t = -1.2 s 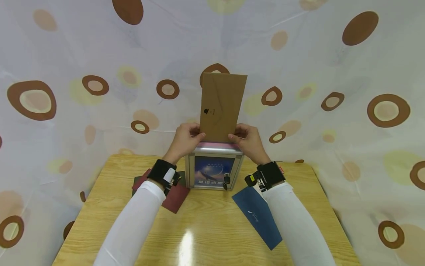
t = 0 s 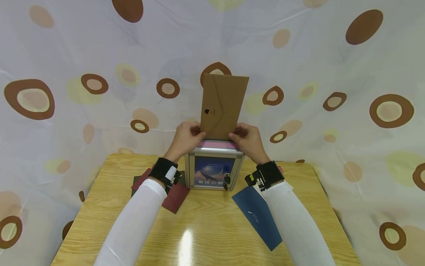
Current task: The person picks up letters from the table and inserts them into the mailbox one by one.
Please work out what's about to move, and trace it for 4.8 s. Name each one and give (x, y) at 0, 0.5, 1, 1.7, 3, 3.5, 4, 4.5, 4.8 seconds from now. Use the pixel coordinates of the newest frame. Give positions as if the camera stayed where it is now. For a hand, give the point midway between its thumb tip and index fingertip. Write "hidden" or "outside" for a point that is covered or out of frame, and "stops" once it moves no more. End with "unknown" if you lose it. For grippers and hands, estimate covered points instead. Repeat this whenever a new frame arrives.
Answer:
brown envelope: (222, 107) (225, 109) (226, 121) hidden hidden hidden hidden hidden hidden
blue envelope: (257, 216) (257, 216) (257, 216) (257, 216) (257, 216) (253, 216) (248, 224) (252, 224) (234, 200)
left hand: (211, 132) (210, 133) (211, 132) (193, 150) (170, 219) (214, 218) (244, 227) (244, 234) (233, 210)
right hand: (233, 133) (232, 133) (233, 132) (246, 155) (248, 227) (277, 219) (271, 231) (265, 233) (256, 212)

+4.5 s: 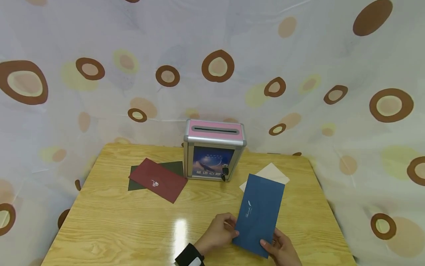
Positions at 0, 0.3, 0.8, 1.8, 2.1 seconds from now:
blue envelope: (259, 214) (249, 187) (227, 110) (222, 96) hidden
left hand: (242, 224) (232, 201) (209, 133) (207, 117) unknown
right hand: (263, 224) (255, 203) (237, 140) (233, 123) unknown

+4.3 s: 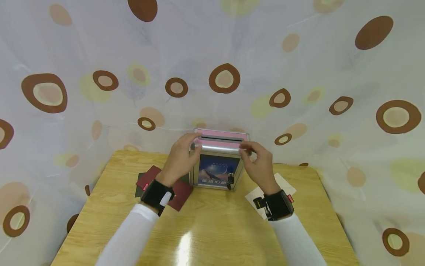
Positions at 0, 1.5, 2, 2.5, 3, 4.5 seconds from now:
dark red envelope: (177, 192) (177, 192) (165, 185) (165, 193) (185, 168) hidden
left hand: (208, 141) (169, 197) (170, 195) (177, 202) (183, 182) unknown
right hand: (244, 148) (195, 203) (183, 189) (188, 193) (209, 183) unknown

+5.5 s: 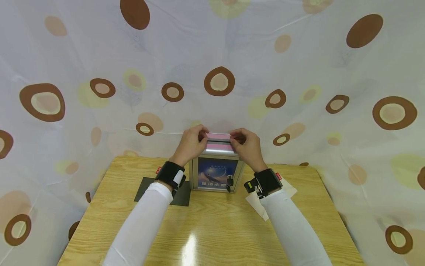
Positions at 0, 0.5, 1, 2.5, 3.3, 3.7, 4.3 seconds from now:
dark green envelope: (178, 196) (178, 196) (178, 196) (178, 196) (157, 196) (156, 197) (153, 200)
left hand: (213, 135) (196, 163) (189, 204) (170, 200) (170, 205) (171, 208) (172, 209)
right hand: (235, 137) (244, 170) (242, 208) (188, 197) (178, 191) (178, 198) (179, 199)

